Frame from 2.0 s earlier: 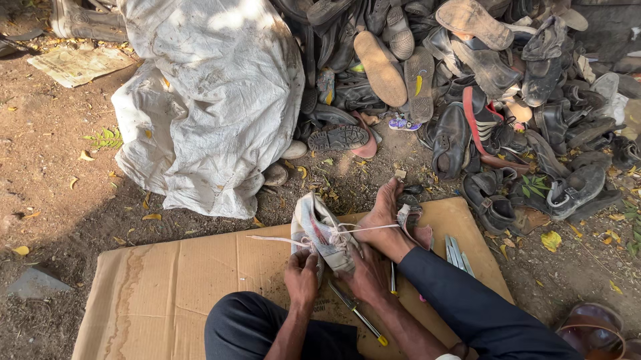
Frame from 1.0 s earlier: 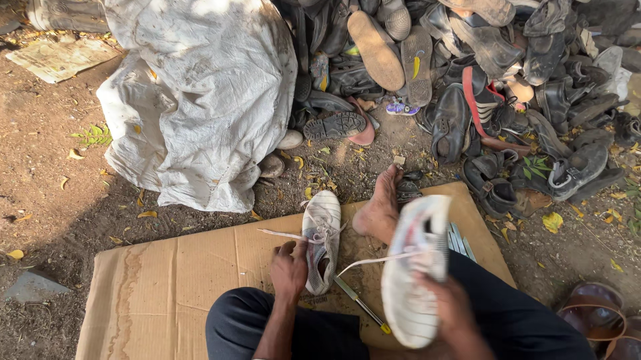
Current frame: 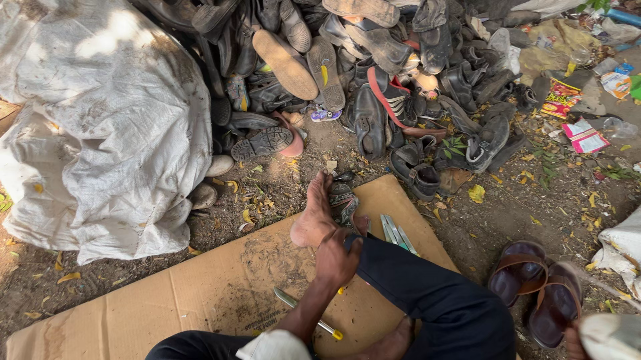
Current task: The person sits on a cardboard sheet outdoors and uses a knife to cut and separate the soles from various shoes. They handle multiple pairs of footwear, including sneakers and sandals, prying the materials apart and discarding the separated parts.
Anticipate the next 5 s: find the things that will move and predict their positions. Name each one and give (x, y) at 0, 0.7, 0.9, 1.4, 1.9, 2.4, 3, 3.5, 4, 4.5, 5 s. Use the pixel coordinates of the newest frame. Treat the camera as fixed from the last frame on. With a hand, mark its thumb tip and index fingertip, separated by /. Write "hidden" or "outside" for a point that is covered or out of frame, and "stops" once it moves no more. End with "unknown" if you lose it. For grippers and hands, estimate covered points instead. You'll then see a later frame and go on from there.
worn grey sandal: (344, 205) (310, 202) (265, 263) (250, 279) (280, 281) (285, 278) (286, 274) (290, 272) (292, 274) (288, 275) (295, 274)
yellow-handled knife: (311, 316) (311, 316) (312, 311) (329, 296) (328, 284) (326, 276) (323, 271) (312, 281) (322, 263) (292, 250) (289, 271)
left hand: (355, 242)/(346, 234) (299, 219)/(298, 207) (259, 264)/(260, 256) (285, 272)/(284, 253) (310, 270)/(306, 258) (313, 270)/(309, 261) (308, 268)/(306, 262) (300, 265)/(299, 260) (295, 258)/(286, 252) (283, 250)/(281, 252) (270, 252)/(270, 250)

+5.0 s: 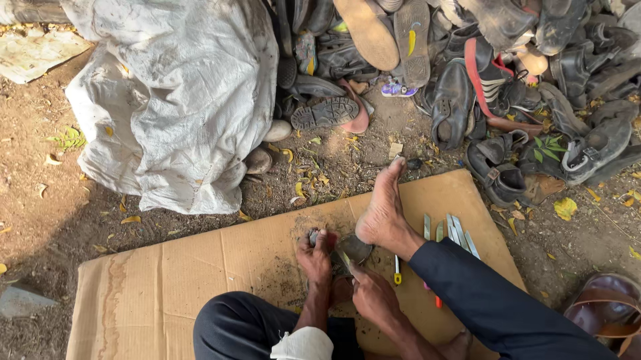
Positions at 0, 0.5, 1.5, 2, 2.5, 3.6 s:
worn grey sandal: (346, 258) (346, 273) (359, 263) (353, 250) (349, 256) (345, 260)
yellow-handled knife: (351, 268) (344, 275) (387, 270) (367, 266) (368, 286) (337, 302)
left hand: (322, 229)/(323, 227) (304, 226)/(298, 226) (360, 267)/(354, 250) (343, 263)/(348, 251) (344, 255)/(344, 249) (331, 251)/(326, 247)
right hand: (404, 158)/(395, 165) (396, 171)/(396, 170) (394, 286)/(394, 271) (414, 164)/(393, 176) (412, 163)/(396, 173) (412, 163)/(399, 170)

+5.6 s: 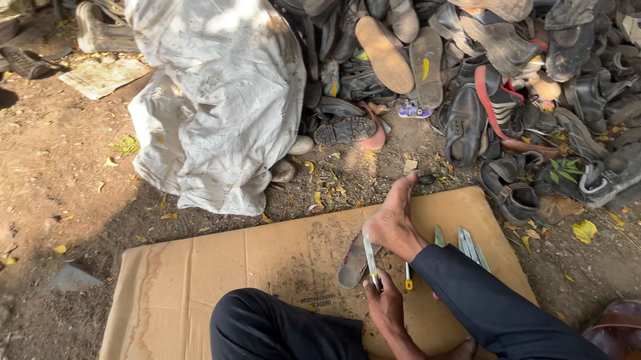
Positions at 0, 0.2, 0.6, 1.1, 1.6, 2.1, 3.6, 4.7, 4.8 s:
worn grey sandal: (354, 262) (354, 262) (321, 246) hidden hidden hidden hidden hidden hidden
yellow-handled knife: (372, 262) (385, 263) (383, 260) (356, 254) (349, 257) (422, 255) (381, 272) (362, 251) (357, 248)
beige strapped shoe: (281, 171) (281, 171) (281, 171) (279, 161) (283, 160) (344, 248) (336, 251) (338, 239) (334, 243)
left hand: (237, 322)/(207, 312) (349, 294)/(324, 265) (301, 266)/(298, 242) (285, 178)/(273, 175) (291, 180)/(286, 182) (382, 286)/(379, 276) (360, 269)/(353, 253) (354, 244)/(349, 256) (351, 244)/(350, 253)
right hand: (381, 176)/(402, 180) (372, 187)/(405, 175) (367, 204)/(400, 168) (370, 204)/(394, 163) (370, 202)/(395, 162) (394, 261)/(410, 245) (376, 222)/(396, 218) (361, 170)/(395, 177) (359, 174)/(395, 178)

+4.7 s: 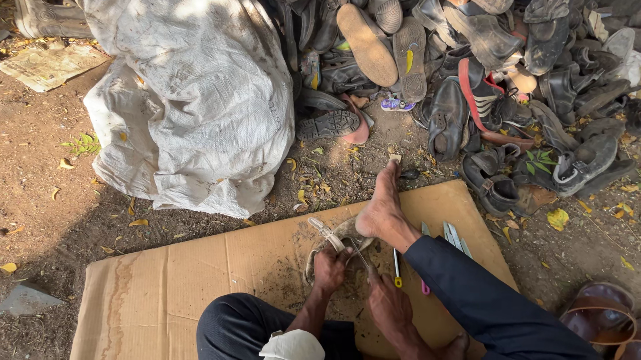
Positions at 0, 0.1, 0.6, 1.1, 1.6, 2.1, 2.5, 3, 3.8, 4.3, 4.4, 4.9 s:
yellow-handled knife: (363, 260) (357, 257) (354, 251) (349, 272) (337, 293) (356, 302) (358, 303) (383, 327) (386, 325) (385, 325) (381, 312) (377, 355)
beige strapped shoe: (335, 246) (331, 251) (335, 244) (340, 245) (338, 251) (351, 256) (351, 251) (361, 263) (372, 266) (377, 274) (372, 268) (381, 273)
left hand: (349, 250)/(344, 262) (346, 250)/(345, 259) (338, 246)/(341, 250) (335, 245)/(339, 248) (320, 245)/(324, 248) (333, 292)/(343, 272) (345, 293)/(340, 288) (368, 286)/(362, 295) (373, 285)/(374, 288) (370, 279)/(373, 282) (369, 278)/(373, 279) (380, 308)/(390, 292)
right hand: (362, 178)/(394, 183) (359, 181)/(393, 184) (359, 182)/(393, 181) (366, 179)/(394, 182) (359, 193)/(396, 180) (391, 160)/(398, 177) (382, 183)/(406, 161) (375, 178)/(409, 177) (374, 172)/(400, 179) (373, 169)/(403, 173) (370, 173)/(402, 174) (365, 200)/(401, 175)

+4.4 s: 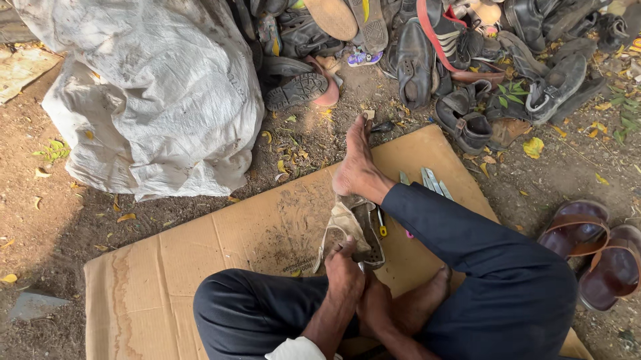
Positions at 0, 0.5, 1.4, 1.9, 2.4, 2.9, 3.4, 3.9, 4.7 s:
yellow-handled knife: (362, 270) (364, 310) (367, 275) (340, 236) (336, 242) (334, 253) (337, 268) (350, 238) (344, 227)
beige strapped shoe: (353, 232) (361, 235) (353, 232) (301, 238) (300, 232) (299, 233) (302, 232) (304, 220) (308, 218)
left hand: (351, 242)/(355, 242) (364, 268)/(373, 252) (359, 272)/(363, 262) (328, 224)/(326, 233) (319, 223)/(320, 228) (312, 222)/(314, 228) (311, 213)/(316, 218) (334, 224)/(321, 224) (325, 215)/(326, 225)
right hand: (332, 139)/(368, 136) (334, 167)/(368, 137) (331, 168)/(365, 139) (334, 183)/(361, 147) (325, 177)/(359, 154) (327, 180)/(361, 150) (321, 161)/(360, 152) (317, 167)/(360, 145) (333, 141)/(360, 135)

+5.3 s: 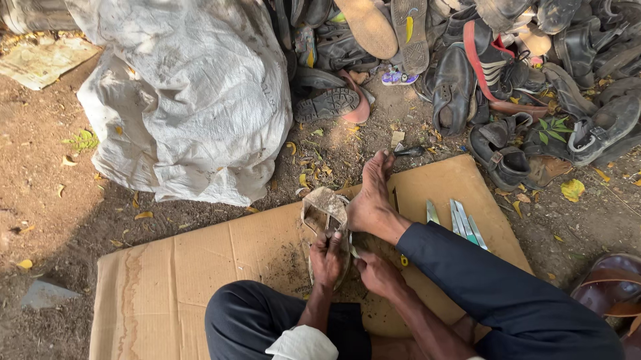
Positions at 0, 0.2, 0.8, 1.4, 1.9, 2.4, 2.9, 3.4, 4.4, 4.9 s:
yellow-handled knife: (356, 254) (361, 273) (345, 289) (363, 334) (377, 324) (368, 279) (362, 293) (347, 288) (366, 267) (329, 225)
beige strapped shoe: (325, 230) (324, 229) (329, 228) (336, 226) (330, 220) (335, 217) (333, 216) (334, 220) (319, 240) (307, 234)
left hand: (337, 234)/(338, 242) (334, 232)/(337, 237) (326, 230)/(331, 233) (364, 283)/(341, 237) (368, 247)/(342, 230) (361, 250)/(344, 242) (358, 240)/(344, 241) (337, 236)/(336, 233) (328, 240)/(318, 222) (330, 237)/(328, 245)
right hand: (336, 206)/(383, 154) (340, 207)/(382, 156) (345, 206)/(384, 156) (339, 196)/(386, 152) (346, 199)/(388, 156) (341, 197)/(385, 155) (331, 204)/(381, 155) (343, 203)/(382, 157) (355, 182)/(390, 161) (346, 172)/(384, 154)

